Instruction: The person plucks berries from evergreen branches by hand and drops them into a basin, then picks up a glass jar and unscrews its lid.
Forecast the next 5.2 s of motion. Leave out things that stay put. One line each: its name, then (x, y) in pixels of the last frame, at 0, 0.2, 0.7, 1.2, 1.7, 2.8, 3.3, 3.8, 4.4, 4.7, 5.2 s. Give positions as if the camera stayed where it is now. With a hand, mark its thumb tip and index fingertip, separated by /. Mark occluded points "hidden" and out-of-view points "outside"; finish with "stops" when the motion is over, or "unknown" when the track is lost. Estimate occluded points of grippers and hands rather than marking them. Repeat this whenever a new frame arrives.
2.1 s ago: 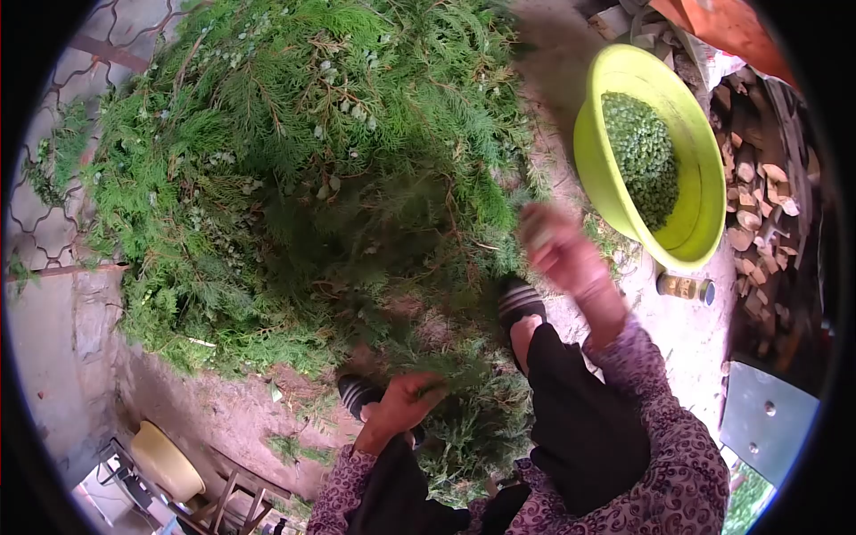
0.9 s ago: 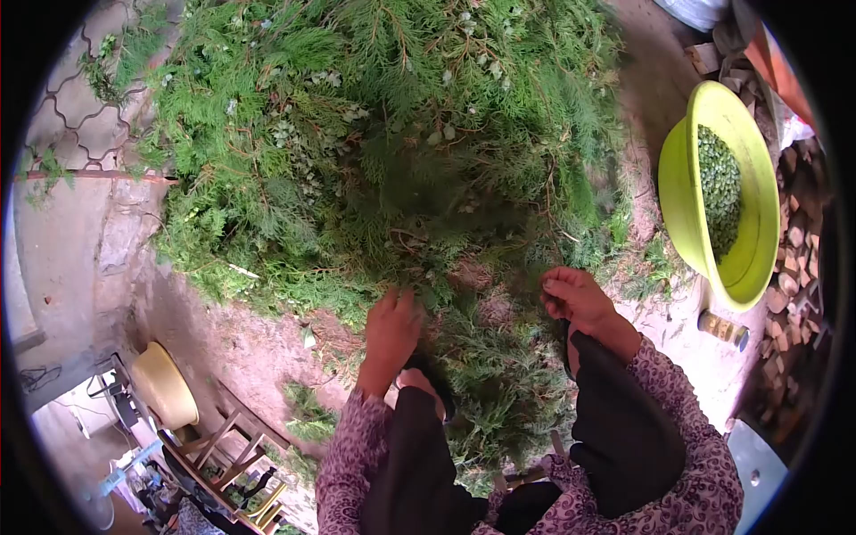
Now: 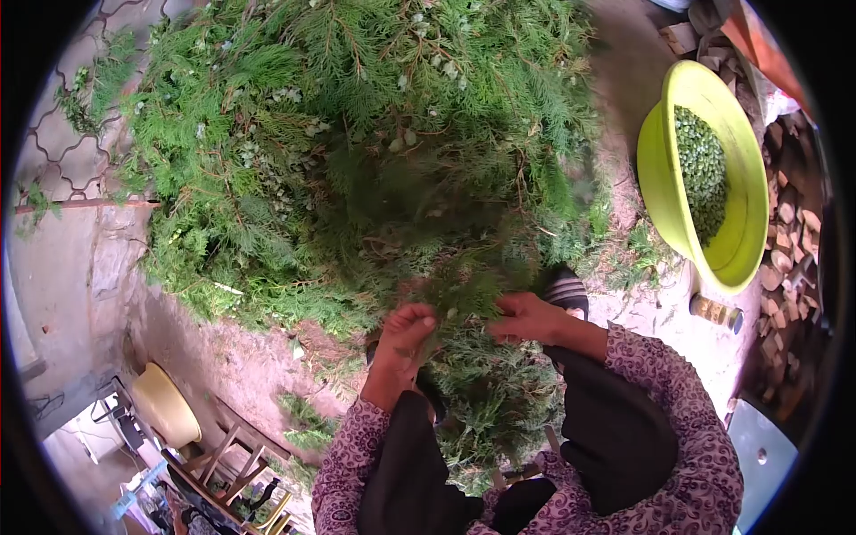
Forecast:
small evergreen sprig: (461, 297) (466, 293) (448, 304) (452, 312) (457, 312) (457, 383) (422, 347) (429, 338) (435, 333) (432, 334) (444, 332)
left hand: (432, 319)/(431, 312) (450, 329)/(449, 318) (457, 330)/(460, 314) (462, 336)/(465, 323) (455, 336)/(456, 326) (466, 375)/(471, 363) (427, 346)/(446, 343) (443, 338)/(462, 343) (452, 336)/(469, 343) (447, 334)/(461, 349) (448, 339)/(453, 332)
right hand: (490, 327)/(487, 322) (484, 313)/(476, 304) (502, 299)/(495, 275) (481, 339)/(477, 329) (497, 337)/(489, 334) (484, 366)/(476, 359) (474, 352)/(473, 352) (475, 361)/(477, 365) (472, 353)/(465, 338) (496, 345)/(482, 348) (474, 340)/(467, 334)

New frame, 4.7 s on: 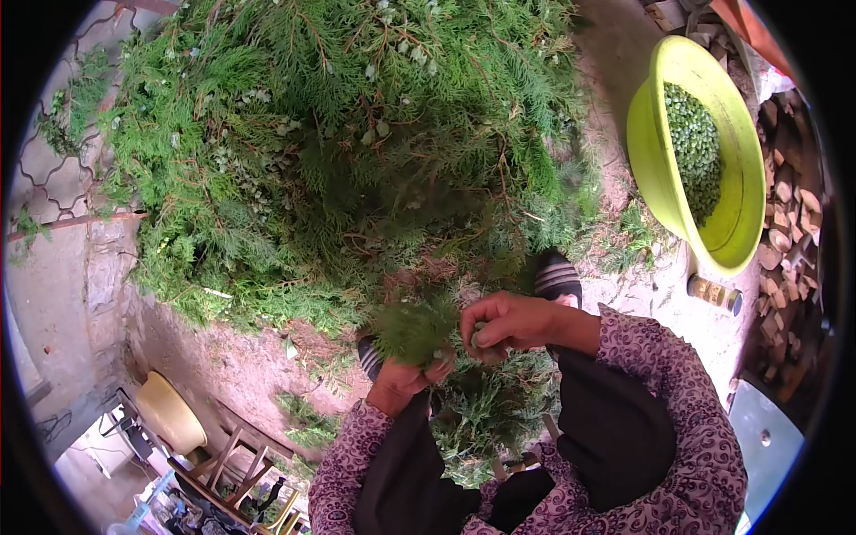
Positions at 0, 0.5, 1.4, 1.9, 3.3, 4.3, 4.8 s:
small evergreen sprig: (416, 330) (428, 327) (456, 355) (465, 364) (490, 395) hidden hidden
left hand: (431, 329)/(447, 344) (434, 334)/(439, 327) (452, 351)/(451, 335) (460, 359)/(461, 357) (475, 388)/(487, 375) (412, 315)/(403, 306) (407, 305)/(401, 296)
right hand: (480, 341)/(467, 343) (459, 335)/(452, 329) (487, 305)/(477, 303) (466, 342)/(461, 336) (505, 365)/(509, 378) (484, 355)/(477, 356) (484, 354)/(478, 356)

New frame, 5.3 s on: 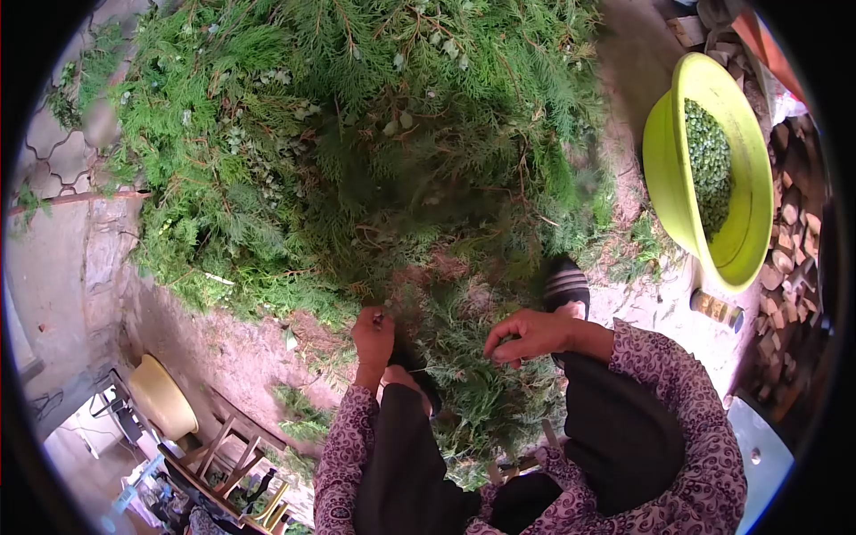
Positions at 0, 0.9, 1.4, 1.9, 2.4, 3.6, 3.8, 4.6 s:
left hand: (388, 317)/(382, 313) (397, 301)/(393, 292) (399, 302)/(398, 288) (397, 301)/(398, 287) (490, 345)/(502, 329) (470, 392)/(475, 370) (440, 346)/(436, 323) (339, 293)/(330, 284)
right hand: (497, 355)/(488, 356) (495, 356)/(487, 356) (497, 353)/(490, 356) (497, 351)/(488, 351) (497, 305)/(482, 316) (684, 190)/(645, 175) (565, 243)/(542, 252) (522, 288)/(511, 288)

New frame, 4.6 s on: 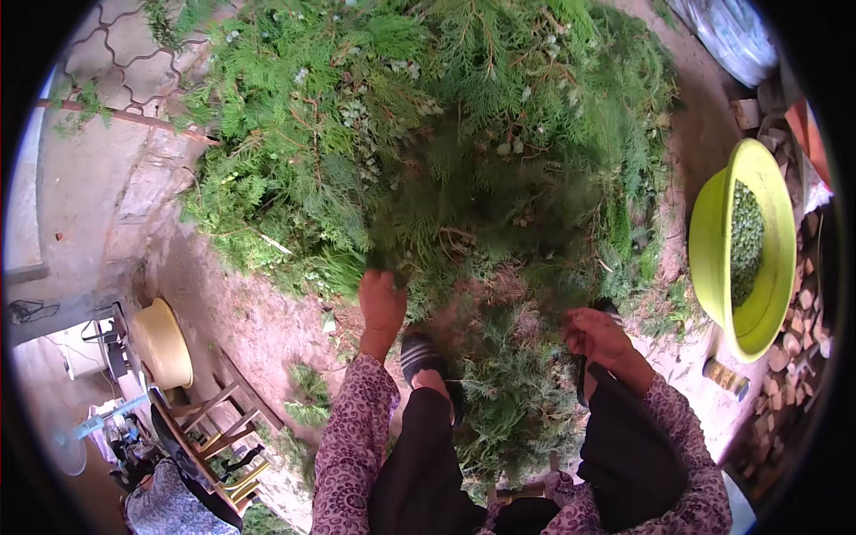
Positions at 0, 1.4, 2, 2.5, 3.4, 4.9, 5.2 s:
large forked evergreen branch: (384, 254) (518, 446) (436, 452) (480, 505) (508, 403) (457, 402) (436, 397)
left hand: (401, 288)/(395, 277) outside outside outside unknown
right hand: (578, 317)/(567, 316) outside unknown

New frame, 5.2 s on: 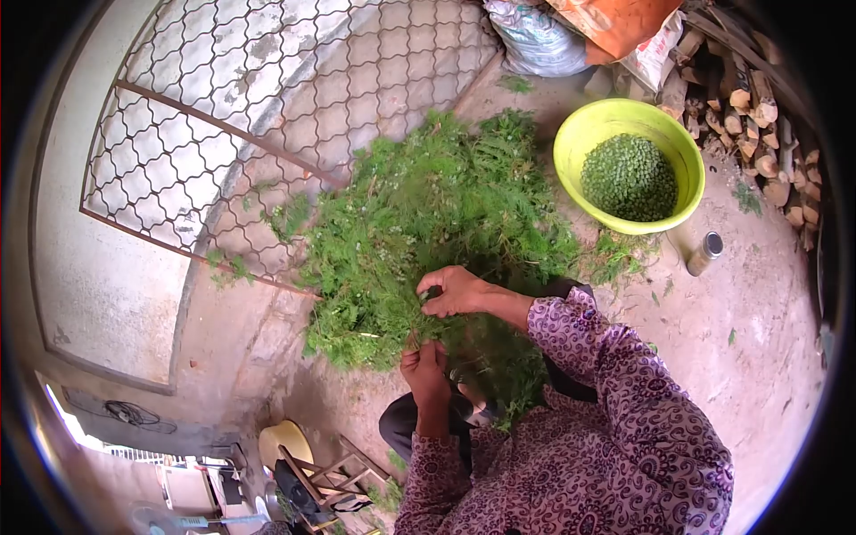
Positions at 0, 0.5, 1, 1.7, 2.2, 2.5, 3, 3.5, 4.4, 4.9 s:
large forked evergreen branch: (397, 292) (404, 295) (418, 294) (442, 301) (461, 288) (474, 301) (456, 296) (437, 486) stops
small heap of evergreen sprigs: (506, 368) (506, 368) (506, 368) (506, 368) (506, 368) (506, 368) (506, 368) (506, 368) (506, 368) (489, 376)
left hand: (426, 338)/(432, 343) (425, 336)/(434, 359) (444, 341)/(451, 362) (346, 360)/(362, 370) (445, 353)/(441, 337) (484, 384)/(496, 361) (473, 376)/(474, 370) (366, 462)/(360, 460) (391, 355)/(378, 344) (421, 364)/(410, 348)
right hand: (424, 312)/(420, 295) (425, 286)/(427, 279) (445, 274)/(448, 266) (545, 166)/(547, 171) (447, 300)/(434, 303) (443, 288)/(428, 282) (436, 291)/(440, 308) (450, 254)/(450, 258) (513, 365)/(507, 347) (492, 362)/(489, 334)

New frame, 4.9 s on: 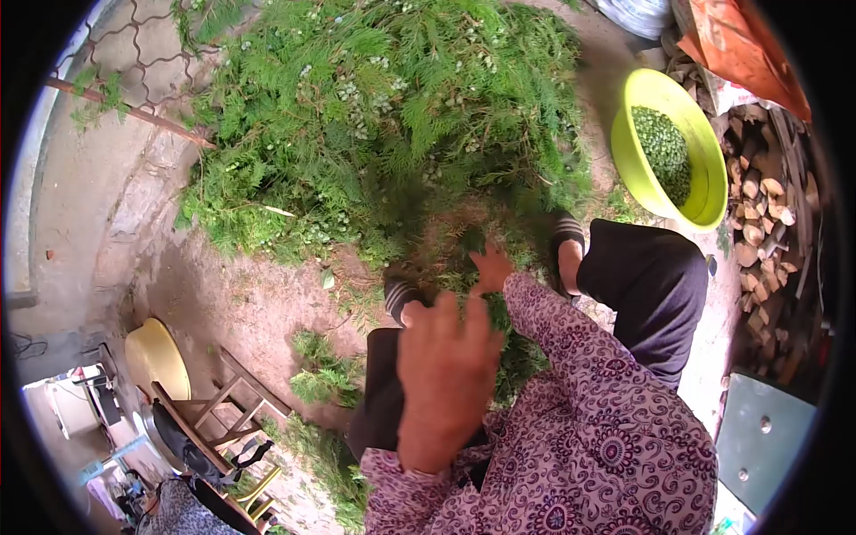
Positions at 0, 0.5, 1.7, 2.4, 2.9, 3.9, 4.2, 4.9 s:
small heap of evergreen sprigs: (502, 328) hidden (412, 324) stops
left hand: (493, 338)/(477, 302) (558, 370)/(560, 334) (527, 377)/(515, 337) (517, 363)/(504, 328) (509, 350)/(507, 316) (473, 348)/(464, 318) (463, 345)/(457, 318) (472, 348)/(463, 320)
right hand: (475, 293)/(472, 253) (473, 376)/(462, 361) (468, 338)/(465, 332) (404, 271)/(401, 264) (404, 265)/(403, 263) (368, 294)/(371, 295) (376, 313)/(378, 313) (396, 221)/(398, 213)

